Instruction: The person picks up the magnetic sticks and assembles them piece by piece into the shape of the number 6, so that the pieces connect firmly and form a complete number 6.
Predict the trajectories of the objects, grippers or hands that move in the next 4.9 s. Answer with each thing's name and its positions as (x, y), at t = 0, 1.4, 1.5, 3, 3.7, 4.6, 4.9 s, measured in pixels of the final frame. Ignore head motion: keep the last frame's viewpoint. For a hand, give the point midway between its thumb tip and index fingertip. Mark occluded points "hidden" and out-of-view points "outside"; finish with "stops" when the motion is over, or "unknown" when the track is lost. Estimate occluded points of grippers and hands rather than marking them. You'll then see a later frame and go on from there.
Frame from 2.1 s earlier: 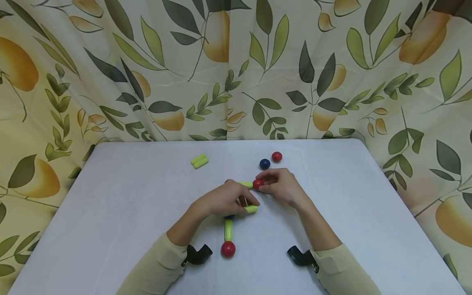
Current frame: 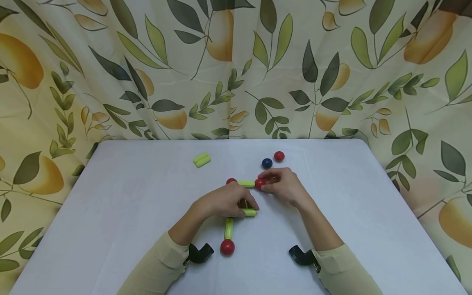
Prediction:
lime green magnetic stick: (204, 161) hidden hidden (205, 162) (206, 165) (209, 170) (211, 173)
left hand: (260, 213) (235, 176) (230, 171) (216, 162) (216, 165) (219, 170) (222, 173)

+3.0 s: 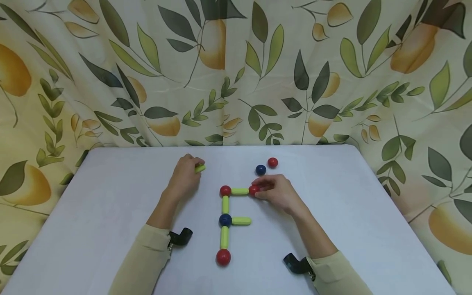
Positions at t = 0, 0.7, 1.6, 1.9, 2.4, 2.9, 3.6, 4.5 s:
lime green magnetic stick: (198, 169) (199, 172) (202, 177) (204, 179) (210, 184) (215, 192) (231, 208) (246, 232)
left hand: (209, 169) (210, 171) (212, 177) (215, 180) (222, 185) (227, 193) (243, 209) (256, 233)

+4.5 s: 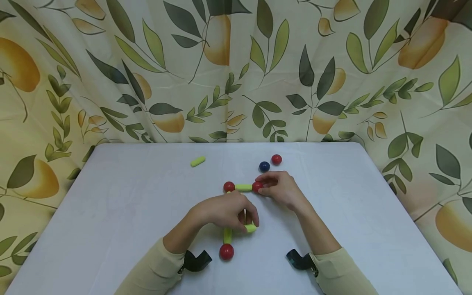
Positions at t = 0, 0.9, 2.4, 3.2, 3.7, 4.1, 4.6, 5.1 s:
lime green magnetic stick: (249, 228) (245, 247) (244, 253) stops
left hand: (260, 230) (260, 248) (259, 253) (251, 205) (238, 183) (239, 187) stops

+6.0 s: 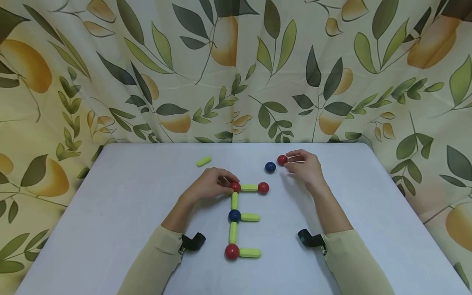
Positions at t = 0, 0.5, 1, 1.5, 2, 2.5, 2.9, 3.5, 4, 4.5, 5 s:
red magnetic ball: (282, 160) (283, 160) (283, 162) (283, 165) (283, 171) (282, 175) (278, 183) (274, 194) (273, 206) (270, 214) (268, 217)
right hand: (294, 160) (290, 158) (290, 160) (291, 163) (291, 169) (290, 174) (286, 182) (281, 193) (281, 205) (276, 214) (273, 218)

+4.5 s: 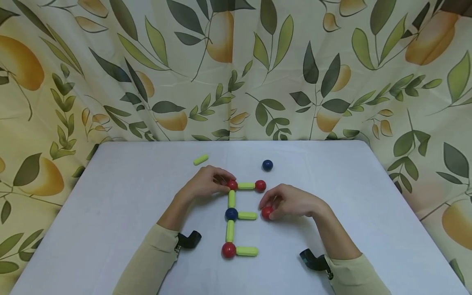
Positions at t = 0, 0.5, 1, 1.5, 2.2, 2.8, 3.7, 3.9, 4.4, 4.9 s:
right hand: (273, 212) (270, 217) (268, 219) (268, 218) (268, 217) (268, 216) (271, 184) stops

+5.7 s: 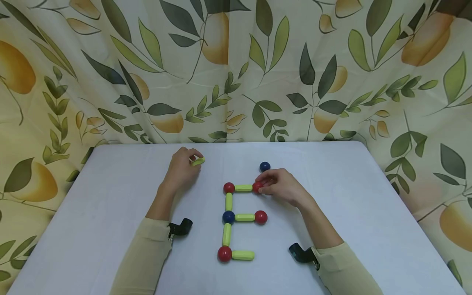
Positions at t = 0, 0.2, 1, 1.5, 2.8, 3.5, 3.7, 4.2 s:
lime green magnetic stick: (198, 162) (198, 161) (199, 161) (200, 162) (224, 181) (244, 205) (249, 211) (260, 226)
left hand: (209, 162) (209, 160) (211, 161) (212, 161) (237, 177) (256, 199) (261, 205) (270, 219)

